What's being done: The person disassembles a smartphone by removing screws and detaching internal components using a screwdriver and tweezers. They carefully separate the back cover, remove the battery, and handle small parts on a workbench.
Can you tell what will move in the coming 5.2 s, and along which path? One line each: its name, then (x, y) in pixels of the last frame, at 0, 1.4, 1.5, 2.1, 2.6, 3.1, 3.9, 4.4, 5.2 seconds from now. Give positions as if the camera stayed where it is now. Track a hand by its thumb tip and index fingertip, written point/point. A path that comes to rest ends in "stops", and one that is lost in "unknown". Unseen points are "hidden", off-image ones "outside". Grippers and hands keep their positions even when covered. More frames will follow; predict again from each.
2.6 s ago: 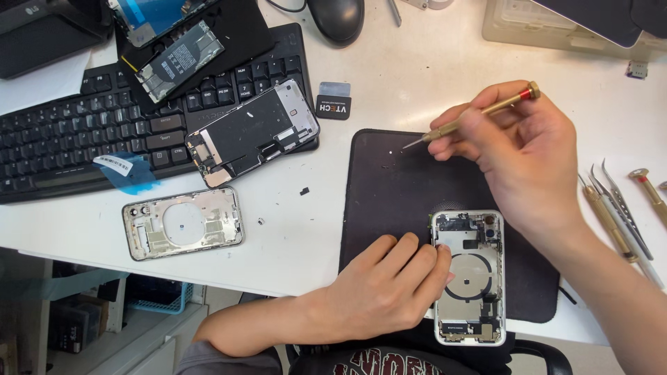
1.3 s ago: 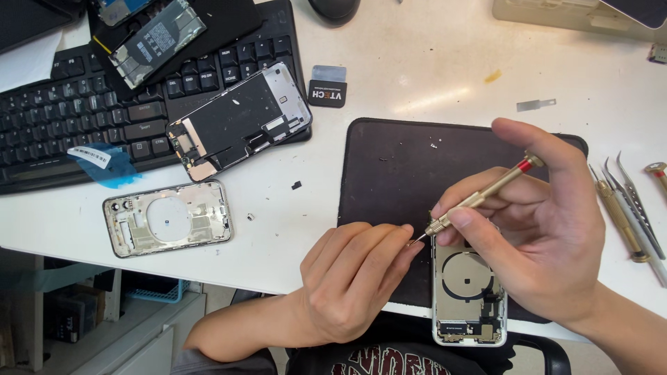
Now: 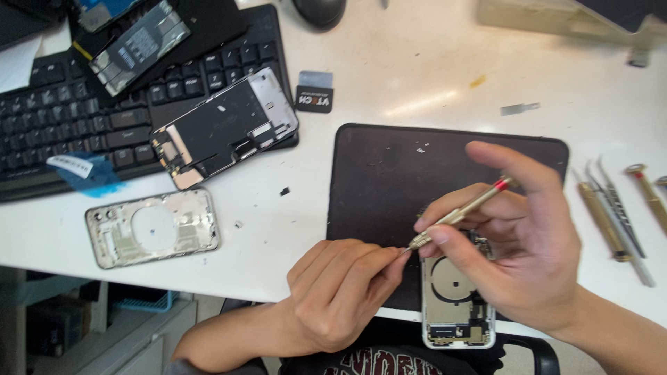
gold precision screwdriver with red band: (459, 214) (449, 150) (446, 152) (500, 141) (572, 154) (575, 169) (538, 189) (541, 186) (546, 259)
left hand: (401, 249)/(388, 249) (375, 227)/(369, 191) (364, 209)/(361, 177) (377, 168)/(368, 163) (401, 252)/(396, 245) (417, 258)/(415, 245) (413, 276)/(429, 261) (430, 273)/(437, 254) (424, 264)/(426, 249)
right hand: (443, 230)/(479, 147) (435, 153)/(476, 129) (436, 150)/(478, 127) (477, 139)/(534, 125) (542, 153)/(629, 125) (549, 172)/(610, 146) (518, 194)/(568, 165) (520, 194)/(570, 162) (510, 263)/(529, 197)

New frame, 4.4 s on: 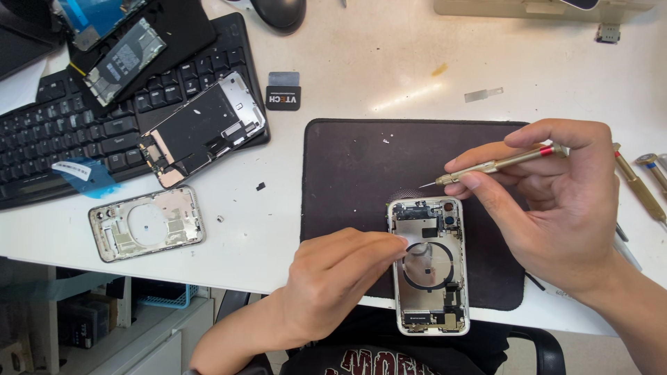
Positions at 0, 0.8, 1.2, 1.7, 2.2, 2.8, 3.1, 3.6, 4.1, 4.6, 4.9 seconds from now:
gold precision screwdriver with red band: (495, 166) (501, 236) (445, 288) (444, 297) (438, 243) (412, 218) (411, 215) (508, 184) (499, 171) (426, 125) (396, 125)
left hand: (395, 256)/(397, 236) (391, 248)/(390, 232) (397, 271)/(402, 258) (402, 288)/(409, 276) (398, 267)/(385, 238) (397, 261)/(387, 228) (396, 255)/(390, 224) (395, 256)/(394, 219) (396, 259)/(392, 219) (391, 256)/(385, 219) (389, 257)/(384, 218)
right hand: (479, 175)/(517, 139) (471, 243)/(481, 176) (428, 272)/(415, 250) (419, 288)/(412, 265) (435, 249)/(419, 230) (417, 223)/(404, 203) (417, 223)/(405, 202) (512, 183)/(468, 173) (536, 151)/(475, 157) (401, 139)/(442, 58) (379, 136)/(397, 73)

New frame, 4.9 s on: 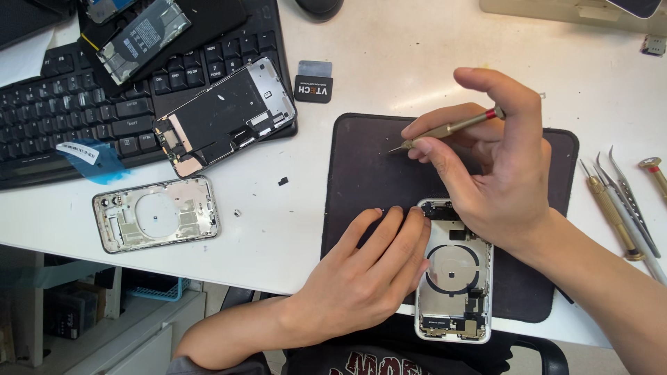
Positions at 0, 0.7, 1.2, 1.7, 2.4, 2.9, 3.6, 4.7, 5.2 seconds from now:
gold precision screwdriver with red band: (450, 129) (435, 136) (523, 177) (486, 213) (485, 214) (484, 211) (479, 226) (461, 226) (456, 224)
left hand: (422, 264)/(419, 223) (421, 266)/(415, 225) (411, 268)/(410, 228) (425, 253)/(418, 223) (426, 249)/(425, 218) (431, 254)/(425, 222) (428, 253)/(423, 216) (424, 249)/(416, 228) (412, 251)/(412, 227)
right hand: (425, 139)/(464, 74) (416, 143)/(443, 96) (507, 175)/(572, 94) (474, 221)/(501, 156) (473, 220)/(501, 156) (471, 220)/(496, 157) (466, 231)/(467, 205) (443, 234)/(434, 217) (435, 241)/(412, 229)

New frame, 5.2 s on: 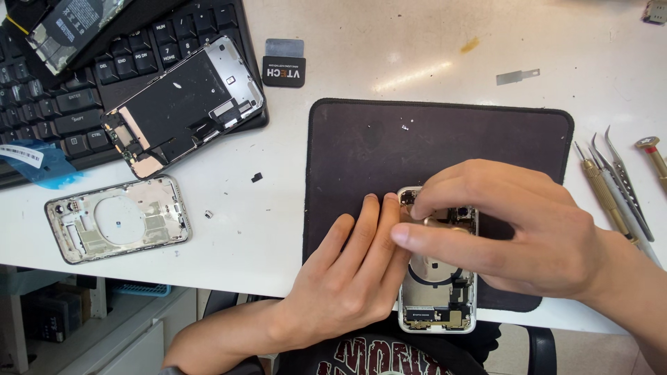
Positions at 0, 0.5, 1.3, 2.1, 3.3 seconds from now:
right hand: (420, 240)/(394, 231) (418, 237)/(402, 217) (423, 239)/(397, 212) (426, 233)/(395, 212) (427, 241)/(406, 214)

